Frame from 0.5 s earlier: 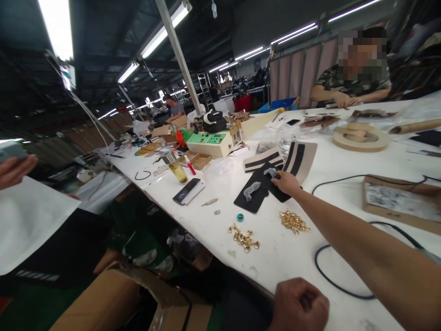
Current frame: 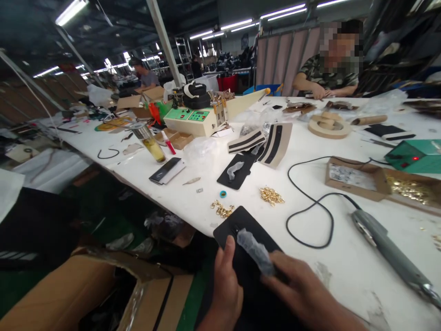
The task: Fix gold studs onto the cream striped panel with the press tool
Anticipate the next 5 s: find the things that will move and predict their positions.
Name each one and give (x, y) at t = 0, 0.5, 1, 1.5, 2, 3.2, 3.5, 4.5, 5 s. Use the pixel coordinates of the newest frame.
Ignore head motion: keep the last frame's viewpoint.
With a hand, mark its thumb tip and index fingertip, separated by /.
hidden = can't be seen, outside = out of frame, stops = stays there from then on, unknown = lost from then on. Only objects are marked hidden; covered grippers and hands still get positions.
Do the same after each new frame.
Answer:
cream striped panel with black reverse: (249, 253) (233, 282) (229, 282) (229, 280) (233, 278) (241, 280) (242, 276) outside outside
gold ring fitting: hidden hidden hidden (240, 259) (241, 269) (248, 276) (250, 271) hidden hidden
left hand: (221, 241)/(227, 234) (196, 270)/(197, 266) (200, 272)/(205, 265) (200, 273)/(205, 266) (213, 283)/(217, 274) (228, 300)/(227, 281) (227, 304)/(227, 282) (282, 269)/(262, 236) (305, 271)/(291, 244)
right hand: (256, 278)/(253, 277) (233, 225)/(237, 226) (230, 221)/(231, 221) (230, 267)/(233, 267) (233, 280)/(230, 277) (239, 283)/(240, 290) (240, 279)/(241, 283) (305, 289)/(293, 288) (308, 272)/(304, 277)

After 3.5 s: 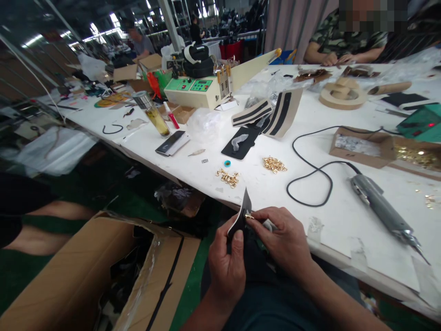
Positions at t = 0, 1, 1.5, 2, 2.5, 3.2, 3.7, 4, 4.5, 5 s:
cream striped panel with black reverse: (241, 221) (300, 274) (315, 272) (336, 292) (333, 271) (331, 271) (313, 266) (308, 256) (313, 247) (313, 248)
left hand: (227, 238)/(228, 224) (276, 215)/(261, 192) (297, 216)/(287, 199) (308, 225)/(301, 209) (302, 219)/(302, 207) (301, 219)/(305, 204) (301, 220)/(305, 215) (300, 218)/(304, 214) stops
right hand: (239, 222)/(239, 224) (295, 225)/(284, 227) (299, 218)/(295, 223) (314, 230)/(310, 233) (314, 226)/(315, 227) (313, 222)/(315, 225) (317, 220)/(319, 221) (413, 214)/(408, 219) (411, 202)/(408, 201) (410, 202)/(406, 201)

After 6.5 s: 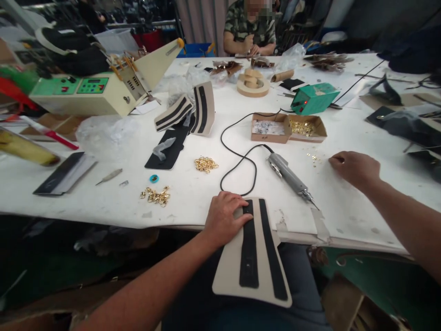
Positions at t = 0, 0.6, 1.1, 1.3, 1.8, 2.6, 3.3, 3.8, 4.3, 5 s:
cream striped panel with black reverse: (253, 251) (261, 256) (263, 256) (264, 255) (258, 250) (259, 255) (262, 259) (266, 258) (263, 259) (258, 240)
gray corded electric driver tool: (289, 177) (289, 177) (289, 177) (289, 177) (286, 171) (285, 165) (278, 182) (272, 184) (267, 182) (298, 157)
right hand: (322, 164)/(321, 166) (238, 214)/(239, 219) (238, 214)/(241, 217) (237, 213)/(243, 214) (274, 188)/(284, 179) (249, 189)/(260, 176) (233, 193)/(245, 196) (227, 201)/(240, 200) (225, 201)/(237, 202) (250, 169)/(257, 173)

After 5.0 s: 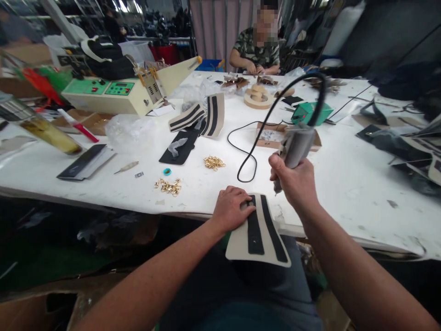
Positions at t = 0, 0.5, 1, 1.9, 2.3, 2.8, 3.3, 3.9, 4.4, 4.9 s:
cream striped panel with black reverse: (258, 230) (258, 232) (245, 240) (194, 253) (193, 251) (203, 248) (229, 246) (237, 242) (238, 249) (261, 272)
gray corded electric driver tool: (293, 154) (285, 179) stops
gold ring fitting: hidden hidden hidden hidden hidden (210, 211) (233, 239) (243, 236) (232, 234) hidden
small gold screw stud: hidden (252, 205) hidden hidden hidden hidden hidden hidden hidden (260, 303)
right hand: (255, 162)/(260, 168) (272, 206)/(262, 187) (238, 234)/(245, 245) (171, 188)/(171, 190) (185, 186)/(184, 186) (198, 219)/(199, 217) (224, 244)/(222, 248) (233, 241)/(232, 244) (231, 273)/(224, 237) (246, 240)/(239, 240)

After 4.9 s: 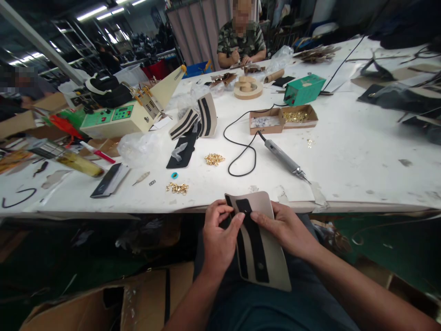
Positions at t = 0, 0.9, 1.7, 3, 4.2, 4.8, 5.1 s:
cream striped panel with black reverse: (259, 241) (248, 226) (249, 227) (244, 213) (248, 228) stops
small gold screw stud: (260, 266) (248, 247) (247, 246) hidden (249, 245) stops
left hand: (231, 219)/(224, 211) (231, 198)/(228, 187) (229, 197)/(225, 181) (230, 197)/(230, 192) (235, 202)/(233, 196) stops
right hand: (241, 215)/(238, 218) (237, 196)/(245, 201) (237, 198)/(239, 197) (305, 146)/(303, 146) (257, 174)/(260, 178) (235, 197)/(237, 201) (235, 197)/(237, 200)

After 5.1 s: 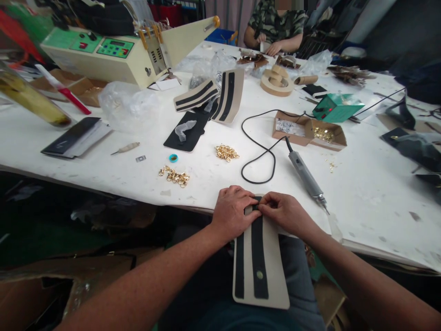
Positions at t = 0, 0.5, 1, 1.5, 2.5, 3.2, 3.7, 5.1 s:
gray corded electric driver tool: (306, 177) (306, 177) (306, 177) (306, 177) (306, 177) (305, 173) (325, 166) (302, 183)
right hand: (250, 210)/(251, 213) (250, 211)/(245, 208) (252, 209)/(254, 215) (249, 210)/(251, 214) (249, 209)/(250, 212) (288, 185)/(297, 176) (288, 179)/(285, 167) (252, 196)/(257, 200)

